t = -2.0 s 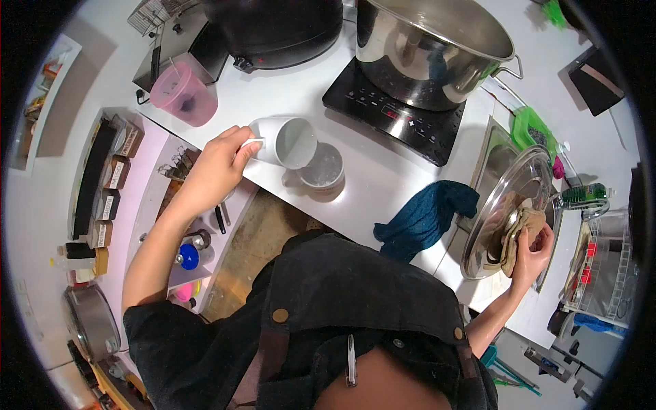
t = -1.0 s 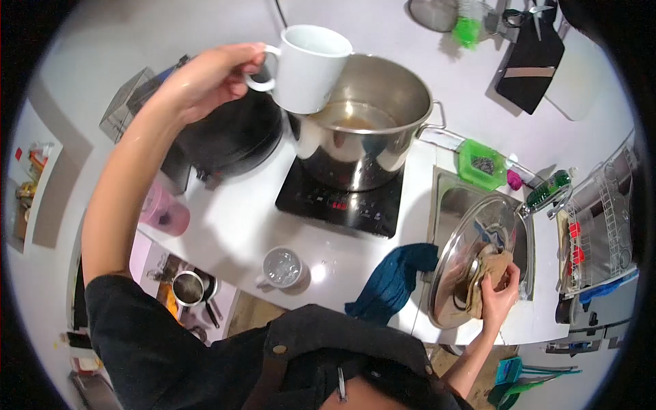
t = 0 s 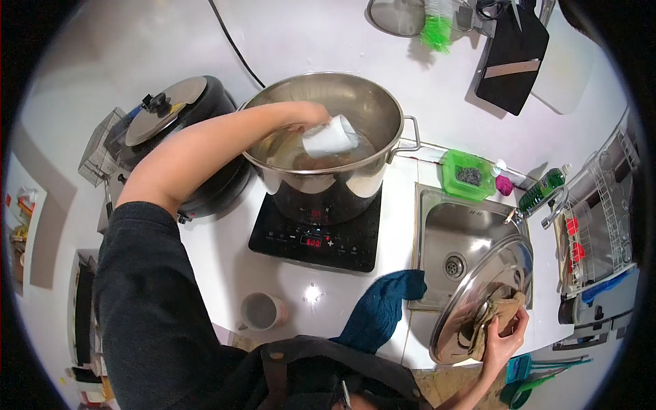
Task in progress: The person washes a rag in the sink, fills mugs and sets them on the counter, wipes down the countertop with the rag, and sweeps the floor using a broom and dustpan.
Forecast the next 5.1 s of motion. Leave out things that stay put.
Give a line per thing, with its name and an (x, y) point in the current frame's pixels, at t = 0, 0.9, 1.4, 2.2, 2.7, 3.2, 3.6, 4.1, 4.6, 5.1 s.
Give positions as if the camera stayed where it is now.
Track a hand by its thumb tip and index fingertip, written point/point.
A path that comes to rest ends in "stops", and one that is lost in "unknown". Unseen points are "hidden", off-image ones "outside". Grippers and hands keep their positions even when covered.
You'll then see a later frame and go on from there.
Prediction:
plain white mug: (329, 137) (217, 111) (119, 260) (193, 298) (197, 333) outside outside hidden hidden hidden
white mug with orange print: (262, 312) (262, 312) (262, 312) (262, 312) (264, 311) (280, 304) (261, 364) hidden hidden hidden
steel pot lid: (480, 299) (440, 216) (309, 125) (314, 122) stops
tan oven mitt: (497, 323) (490, 230) (326, 95) (329, 100) stops
left hand: (326, 121)/(319, 130) (180, 109)/(179, 127) (94, 281)/(102, 291) (177, 317)/(184, 325) (189, 356)/(198, 363) outside outside unknown
right hand: (498, 320)/(517, 305) (487, 215)/(504, 176) (300, 99)/(320, 75) (243, 366)/(244, 338) (220, 344)/(227, 312) (279, 337)/(278, 331) (281, 389)/(280, 382) unknown

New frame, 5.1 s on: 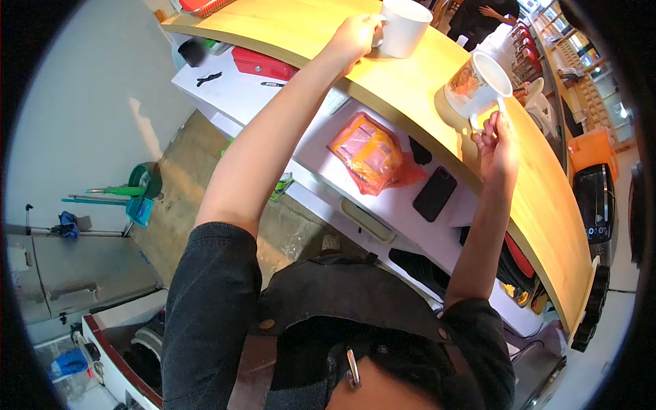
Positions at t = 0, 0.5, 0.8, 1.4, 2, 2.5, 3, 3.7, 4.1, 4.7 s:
left hand: (376, 21)/(382, 34) (296, 107)/(293, 95) (244, 215)/(243, 210) (243, 399)/(238, 398) outside outside outside outside outside outside
right hand: (501, 112)/(493, 120) (397, 193)/(385, 162) (368, 168)/(355, 150) (186, 296)/(173, 281) (222, 303)/(225, 295) outside unknown

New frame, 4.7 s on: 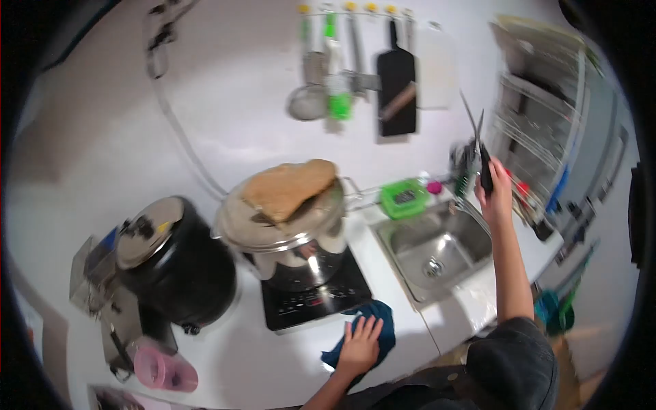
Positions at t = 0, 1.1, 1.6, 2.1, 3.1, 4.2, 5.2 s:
dark teal rag: (365, 335) (414, 406) (414, 406) (414, 406) (346, 371) (351, 269) (360, 221)

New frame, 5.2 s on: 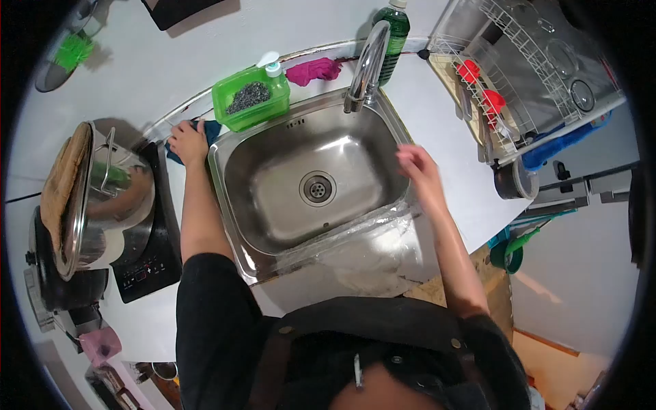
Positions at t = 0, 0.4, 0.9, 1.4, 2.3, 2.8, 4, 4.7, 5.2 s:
dark teal rag: (195, 139) (236, 264) (350, 169) (319, 207) (365, 149) hidden (338, 183) (300, 183) (276, 184)
left hand: (203, 124)/(188, 126) (257, 253)/(247, 244) (358, 136)/(354, 130) (369, 145)/(363, 148) (344, 157)/(334, 145) (380, 158)/(374, 163) (377, 149)/(368, 152) (364, 149)/(356, 149) (272, 140)/(272, 133)
right hand: (403, 159)/(399, 148) (352, 98)/(347, 100) (344, 121)/(340, 126) (341, 138)/(330, 141) (382, 121)/(378, 110) (364, 146)/(345, 151) (352, 137)/(331, 141) (348, 134)/(333, 139) (348, 128)/(347, 112)

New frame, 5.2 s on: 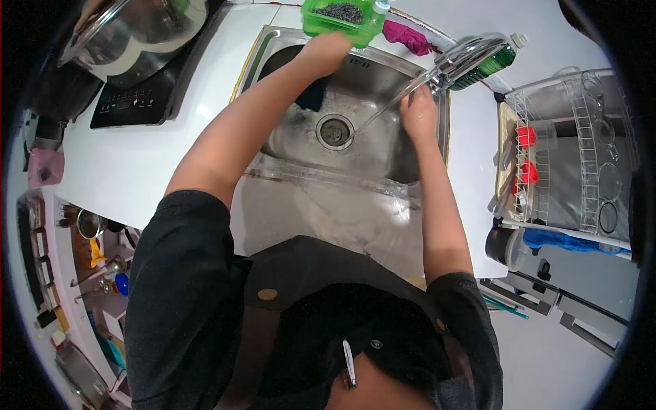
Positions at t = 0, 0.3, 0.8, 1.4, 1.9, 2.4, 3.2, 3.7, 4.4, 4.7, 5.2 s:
dark teal rag: (313, 92) (327, 103) (406, 98) (383, 103) (385, 117) (436, 143) (382, 112) (369, 121) (407, 135) (378, 118) (374, 141)
left hand: (335, 58)/(340, 53) (322, 118)/(319, 111) (411, 67)/(418, 68) (379, 60)/(386, 77) (395, 126)/(410, 102) (436, 124)/(437, 126) (380, 132)/(379, 110) (375, 93)/(385, 101) (419, 162)/(428, 159) (394, 163)/(394, 157) (373, 146)/(372, 137)
right hand: (407, 94)/(414, 83) (399, 97)/(407, 84) (395, 110)/(410, 91) (398, 130)/(397, 117) (409, 108)/(403, 96) (455, 114)/(428, 74) (399, 97)/(396, 101) (367, 114)/(377, 112) (367, 77)/(371, 94) (327, 92)/(360, 101) (382, 113)/(388, 107)

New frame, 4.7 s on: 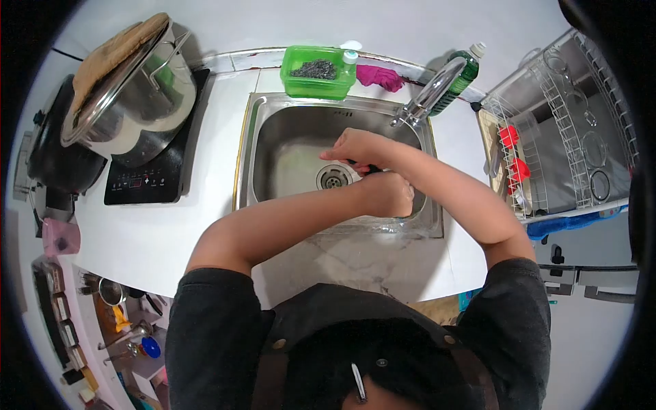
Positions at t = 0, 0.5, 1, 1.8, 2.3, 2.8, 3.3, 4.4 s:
dark teal rag: (369, 169) (370, 189) (237, 223) (150, 365) (141, 384) (133, 371) (141, 398) (193, 409)
left hand: (391, 204)/(391, 198) (370, 194)/(367, 186) (246, 211)/(246, 188) (148, 384)/(121, 362) (141, 389)/(136, 380) (122, 375)/(123, 363) outside outside
right hand: (320, 156)/(350, 159) (372, 158)/(377, 150) (377, 166)/(381, 136) (147, 343)/(143, 327) (116, 364)/(126, 360) (131, 360)/(136, 361) (147, 401)/(144, 401) (189, 408)/(190, 405)

